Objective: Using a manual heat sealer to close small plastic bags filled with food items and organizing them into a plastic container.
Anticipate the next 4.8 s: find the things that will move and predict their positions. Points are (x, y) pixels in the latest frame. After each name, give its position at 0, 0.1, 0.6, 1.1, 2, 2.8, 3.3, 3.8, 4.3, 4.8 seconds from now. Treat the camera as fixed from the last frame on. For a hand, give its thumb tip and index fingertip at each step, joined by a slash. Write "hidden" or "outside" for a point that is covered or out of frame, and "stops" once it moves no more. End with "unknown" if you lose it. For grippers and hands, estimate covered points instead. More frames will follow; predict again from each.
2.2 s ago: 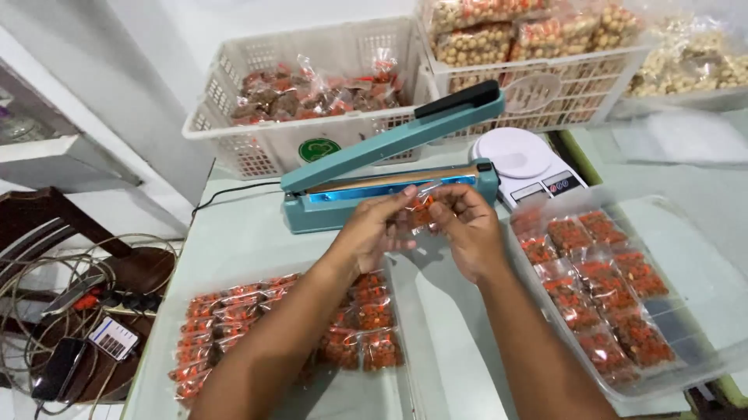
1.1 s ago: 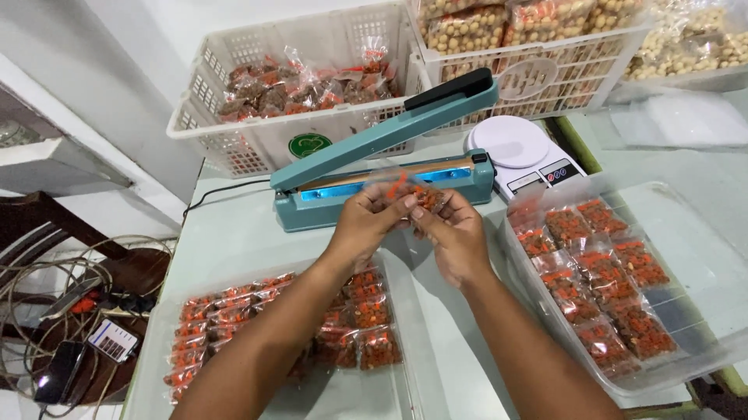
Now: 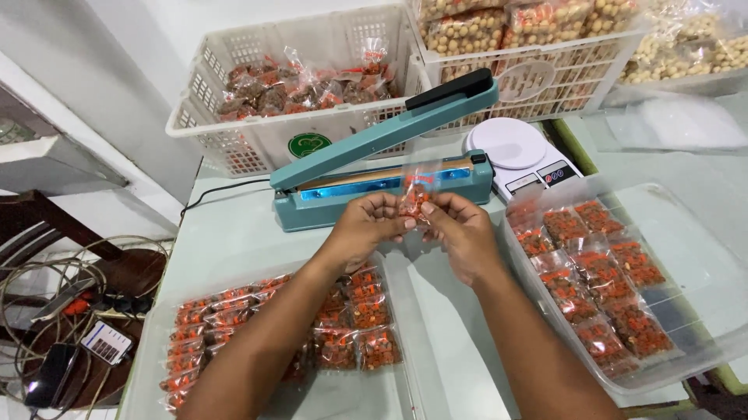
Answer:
left hand: (415, 220)/(410, 207) (415, 221)/(409, 207) (412, 209)/(408, 203) (415, 216)/(409, 207) (410, 206)/(407, 203) (412, 213)/(405, 211) (415, 216)/(411, 203) (417, 227)/(408, 208) (420, 234)/(412, 214) (431, 229)/(422, 210)
right hand: (425, 203)/(424, 203) (418, 214)/(423, 205) (422, 208)/(426, 208) (421, 204)/(424, 199) (410, 219)/(418, 207) (417, 209)/(421, 207) (414, 210)/(417, 204) (414, 215)/(420, 204) stops

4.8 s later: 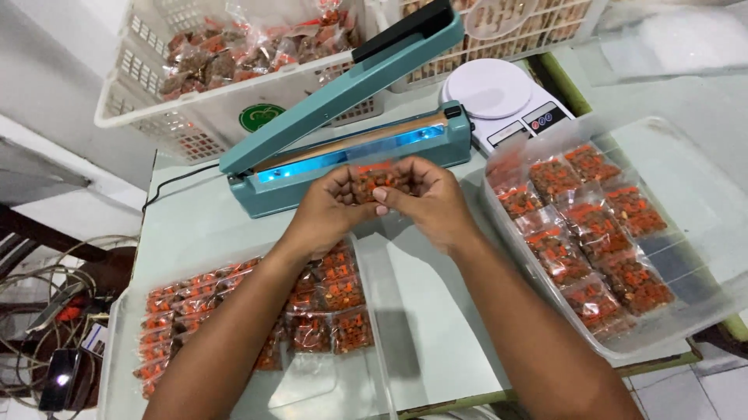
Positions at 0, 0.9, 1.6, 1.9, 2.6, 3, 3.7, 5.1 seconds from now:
left hand: (394, 202)/(383, 182) (375, 182)/(370, 182) (369, 174)/(359, 173) (367, 174)/(366, 171) (355, 163)/(357, 166) (354, 163)/(356, 163) (354, 163)/(355, 163) (387, 203)/(383, 193)
right hand: (373, 191)/(384, 176) (378, 184)/(385, 178) (380, 174)/(383, 178) (381, 173)/(385, 168) (392, 166)/(391, 168) (385, 170)/(387, 161) (396, 163)/(395, 164) (397, 159)/(397, 145)

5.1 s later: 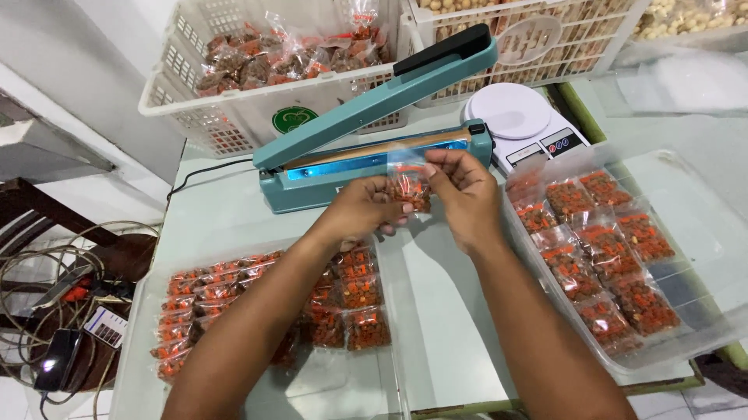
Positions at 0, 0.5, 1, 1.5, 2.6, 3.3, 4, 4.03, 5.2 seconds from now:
small clear bag of orange-brown snacks: (410, 187) (385, 176) (377, 173) stops
teal heat sealer lever with black grip: (376, 102) (376, 102) (376, 102) (376, 102) (376, 102) (377, 103) (375, 131) (375, 131) (374, 140)
left hand: (413, 208)/(408, 198) (390, 183)/(389, 192) (378, 180)/(386, 189) (380, 179)/(388, 188) (380, 179)/(387, 189) (379, 185)/(389, 186) (379, 177)/(387, 186) stops
right hand: (428, 167)/(429, 154) (418, 164)/(384, 146) (394, 163)/(363, 150) (386, 176)/(365, 149) (388, 170)/(360, 147) (397, 54)/(395, 18) (395, 107)/(413, 81) (395, 108)/(413, 81) (400, 117)/(417, 97)

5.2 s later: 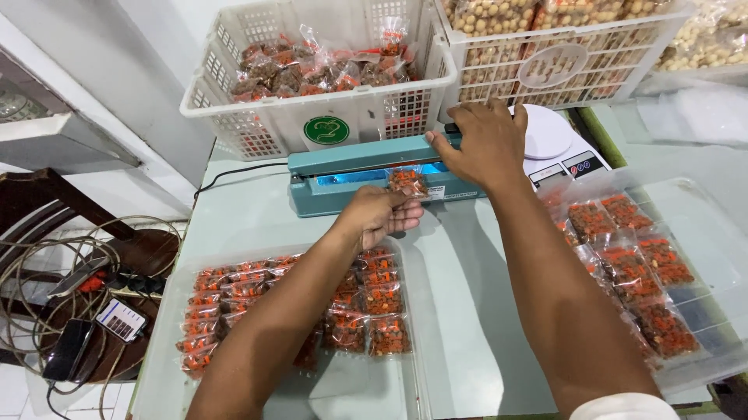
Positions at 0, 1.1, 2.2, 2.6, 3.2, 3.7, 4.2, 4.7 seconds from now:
left hand: (410, 190)/(413, 197) (408, 188)/(385, 135) (412, 188)/(389, 139) stops
right hand: (434, 131)/(449, 113) (424, 133)/(445, 102) (413, 149)/(441, 105) stops

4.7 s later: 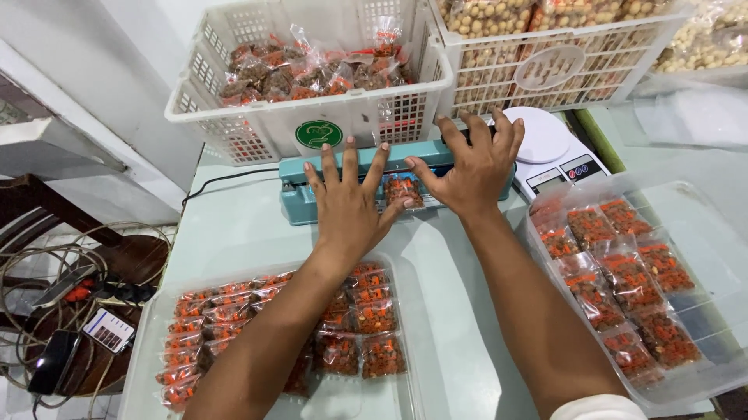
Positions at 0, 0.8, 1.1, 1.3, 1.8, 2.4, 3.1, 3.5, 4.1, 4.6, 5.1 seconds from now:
small clear bag of orange-brown snacks: (402, 191) (403, 192) (402, 194) (402, 194) (402, 194) (403, 194) (401, 181) (389, 164) (422, 181) (420, 194) (427, 193)
teal heat sealer lever with black grip: (396, 159) (397, 158) (397, 157) (397, 157) (397, 154) (396, 131) (406, 119) stops
left hand: (409, 201)/(385, 145) (410, 200)/(385, 145) (412, 217)/(384, 144) (400, 227)/(381, 141) (392, 220)/(385, 152) (390, 206)/(380, 189) (402, 192)/(397, 197) (401, 193)/(394, 203) (422, 201)/(414, 194) (421, 198)/(412, 197) (425, 215)/(419, 194)
right hand: (410, 156)/(439, 121) (409, 158)/(440, 121) (409, 157)/(442, 120) (409, 155)/(443, 120) (415, 153)/(443, 119) (405, 113)/(433, 71) (401, 178)/(405, 203) (403, 169)/(400, 177) (432, 196)/(429, 194) (429, 201)/(432, 193) (438, 191)/(436, 192)

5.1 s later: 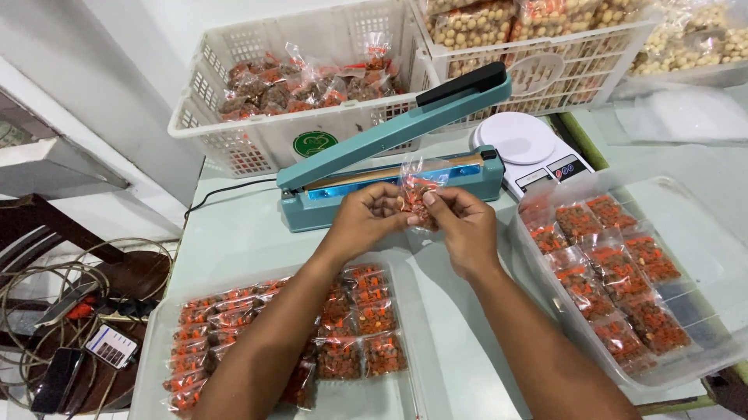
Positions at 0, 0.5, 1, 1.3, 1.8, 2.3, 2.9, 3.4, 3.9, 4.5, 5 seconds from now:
small clear bag of orange-brown snacks: (418, 197) (407, 210) (414, 214) (413, 212) (405, 193) (406, 207) (404, 206) (402, 213) (408, 212) (410, 217) (534, 255)
left hand: (417, 218)/(411, 199) (402, 192)/(399, 208) (411, 211)/(406, 213) (410, 217)/(401, 214) (414, 219)/(401, 207) (414, 221)/(402, 216) (409, 228)/(407, 225) (407, 227)/(407, 220) (412, 209)/(401, 217) (412, 206)/(404, 217) (401, 206)/(418, 226)
right hand: (429, 195)/(428, 197) (417, 205)/(417, 210) (418, 207)/(421, 217) (415, 204)/(418, 215) (410, 213)/(415, 213) (410, 222)/(414, 221) (403, 222)/(406, 225) (407, 212)/(411, 215) (414, 206)/(414, 212) (421, 205)/(418, 214) (552, 246)/(531, 241)

